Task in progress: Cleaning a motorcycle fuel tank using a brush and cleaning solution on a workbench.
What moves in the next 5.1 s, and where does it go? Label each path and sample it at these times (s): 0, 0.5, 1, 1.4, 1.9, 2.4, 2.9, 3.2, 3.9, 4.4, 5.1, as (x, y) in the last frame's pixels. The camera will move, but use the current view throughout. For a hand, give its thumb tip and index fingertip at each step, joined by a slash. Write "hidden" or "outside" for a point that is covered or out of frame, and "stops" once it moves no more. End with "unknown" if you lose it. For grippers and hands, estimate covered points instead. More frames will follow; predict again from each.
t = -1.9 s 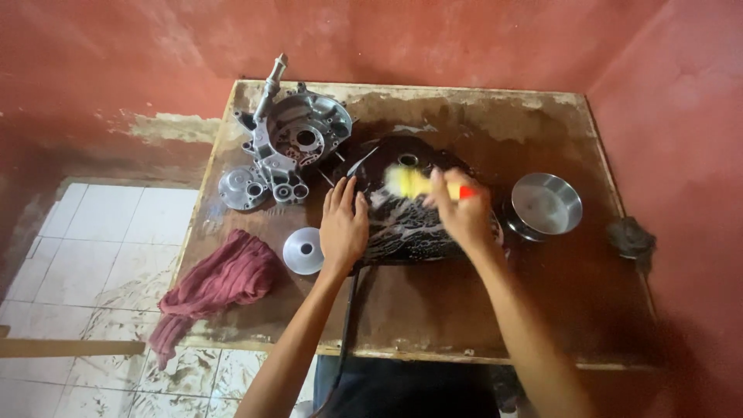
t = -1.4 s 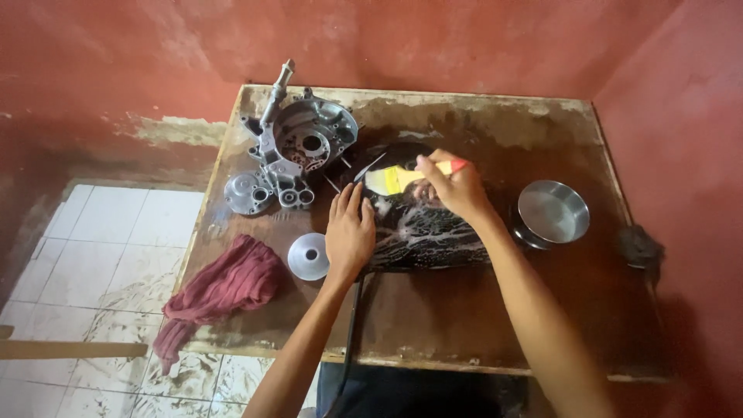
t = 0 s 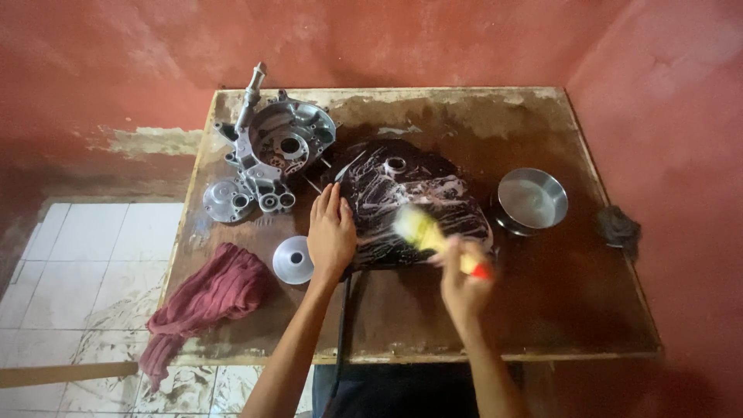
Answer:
yellow paintbrush with red tip: (439, 242) (469, 246) (396, 262) (414, 251) (488, 206) (461, 254) (513, 258) (509, 271) (478, 246) (456, 250) (420, 240)
right hand: (442, 247)/(434, 251) (486, 245)/(481, 253) (453, 245)/(450, 249) (422, 262)/(421, 260) (493, 204)/(488, 211) (475, 268)/(476, 267) (522, 260)/(511, 265) (520, 280)/(513, 282) (484, 255)/(481, 262) (464, 259)/(461, 262) (423, 248)/(421, 250)

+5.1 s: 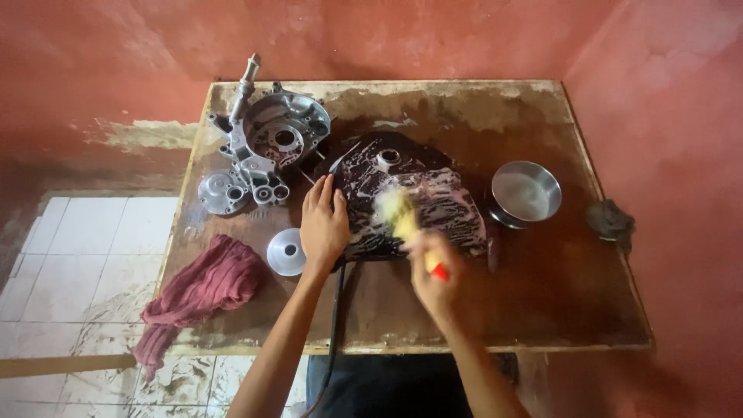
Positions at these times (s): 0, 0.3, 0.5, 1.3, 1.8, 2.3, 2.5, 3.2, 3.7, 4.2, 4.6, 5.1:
yellow paintbrush with red tip: (412, 233) (420, 211) (405, 214) (369, 179) (367, 208) (352, 210) (354, 196) (346, 177) (338, 191) (380, 157) (370, 159) (407, 135)
left hand: (338, 192)/(328, 175) (337, 192)/(327, 174) (335, 193)/(327, 176) (323, 213)/(315, 197) (313, 217)/(326, 215) (316, 223)/(330, 215) (315, 224)/(334, 218) (320, 231)/(326, 224) (319, 230)/(323, 222) (315, 228)/(322, 219) (346, 216)/(326, 196) (365, 202)/(343, 181)
right hand: (415, 241)/(414, 243) (422, 220)/(422, 227) (409, 219)/(411, 226) (369, 184)/(376, 190) (372, 203)/(377, 212) (357, 208)/(360, 211) (358, 202)/(364, 206) (346, 181)/(351, 183) (342, 190)/(345, 192) (380, 156)/(387, 161) (373, 152)/(377, 159) (406, 126)/(410, 136)

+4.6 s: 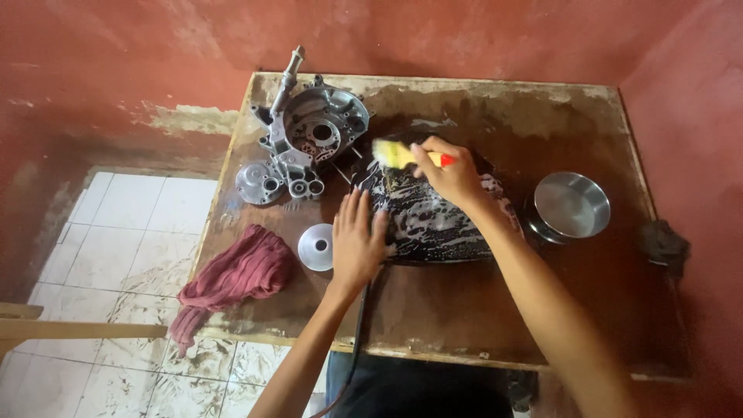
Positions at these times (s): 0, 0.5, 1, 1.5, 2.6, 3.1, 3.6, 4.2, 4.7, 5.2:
yellow paintbrush with red tip: (410, 157) (450, 134) (450, 156) (475, 168) (508, 157) (467, 137) (409, 135) (377, 147) (386, 152) (422, 175)
left hand: (380, 213)/(361, 191) (402, 200)/(380, 177) (404, 200)/(382, 177) (403, 202)/(381, 177) (402, 199)/(381, 176) (403, 201)/(381, 177) (403, 199)/(380, 175) (404, 199)/(380, 174) (405, 200)/(366, 173) (409, 209)/(361, 175)
right hand: (414, 150)/(417, 157) (450, 125)/(452, 136) (457, 144)/(455, 153) (480, 161)/(478, 170) (510, 147)/(508, 162) (466, 128)/(466, 140) (411, 125)/(411, 133) (378, 137)/(380, 147) (384, 137)/(392, 151) (426, 169)/(427, 183)

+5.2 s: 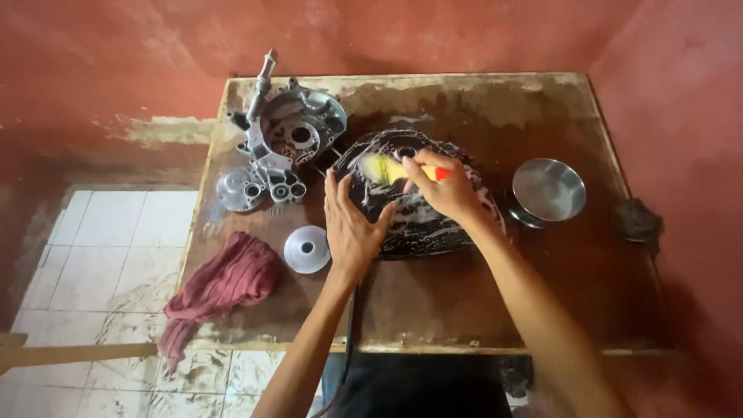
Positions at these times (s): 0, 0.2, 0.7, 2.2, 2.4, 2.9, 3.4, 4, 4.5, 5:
yellow paintbrush with red tip: (403, 171) (408, 170) (388, 189) (520, 249) (515, 255) (554, 182) (496, 208) (479, 231) (503, 238) (485, 253)
left hand: (392, 206)/(342, 175) (394, 211)/(332, 172) (393, 224)/(327, 195) (426, 223)/(401, 183) (424, 213)/(405, 182) (399, 202)/(380, 177) (424, 202)/(404, 173) (417, 198)/(404, 174) (406, 200)/(397, 176) (408, 199)/(397, 176)
right hand: (406, 165)/(408, 179) (407, 163)/(412, 173) (393, 175)/(396, 188) (541, 258)/(530, 261) (534, 257)/(522, 264) (561, 167)/(565, 177) (524, 199)/(532, 196) (490, 235)/(484, 245) (512, 244)/(504, 249) (501, 262)/(491, 263)

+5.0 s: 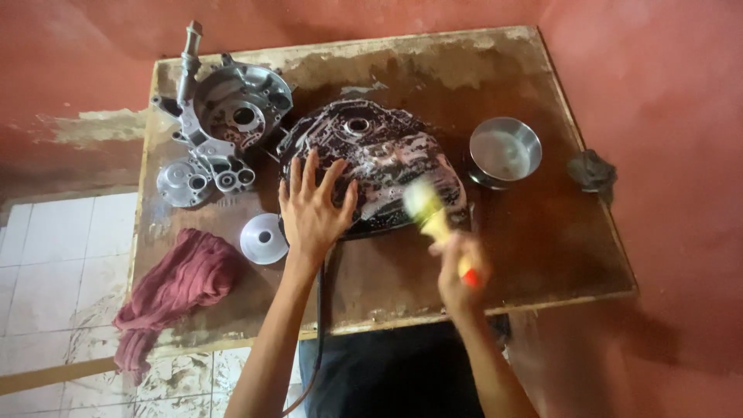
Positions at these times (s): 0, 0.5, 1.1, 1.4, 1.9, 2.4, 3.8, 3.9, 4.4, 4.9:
yellow paintbrush with red tip: (440, 230) (468, 195) (470, 171) (451, 149) (411, 133) (466, 188) (477, 232) (425, 251) (454, 216) (408, 224)
right hand: (455, 237)/(447, 239) (483, 196)/(471, 207) (492, 170)/(479, 178) (459, 143)/(451, 150) (420, 123)/(417, 137) (482, 187)/(472, 194) (489, 240)/(480, 243) (437, 265)/(435, 267) (465, 221)/(457, 228) (422, 228)/(419, 232)

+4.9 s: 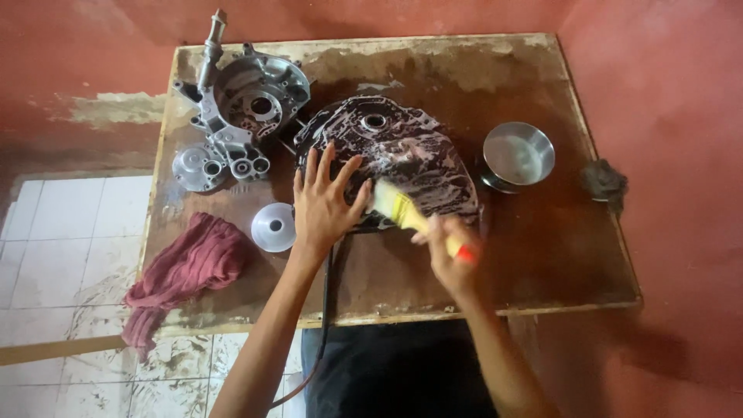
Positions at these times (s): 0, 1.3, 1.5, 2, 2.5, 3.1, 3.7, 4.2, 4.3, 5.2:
yellow paintbrush with red tip: (419, 221) (449, 190) (419, 220) (428, 198) (391, 196) (384, 232) (409, 241) (397, 259) (418, 236) (333, 143)
left hand: (368, 185)/(357, 158) (356, 186)/(347, 158) (358, 190)/(345, 160) (319, 190)/(294, 175) (298, 193)/(315, 192) (299, 193)/(315, 193) (297, 191)/(312, 189) (298, 192)/(315, 193) (297, 194)/(313, 194) (295, 198)/(320, 199)
right hand: (434, 225)/(429, 229) (461, 191)/(456, 203) (428, 227)/(428, 230) (439, 199)/(433, 206) (400, 201)/(400, 209) (398, 231)/(393, 235) (420, 251)/(411, 251) (407, 267)/(406, 268) (437, 239)/(428, 244) (327, 143)/(338, 149)

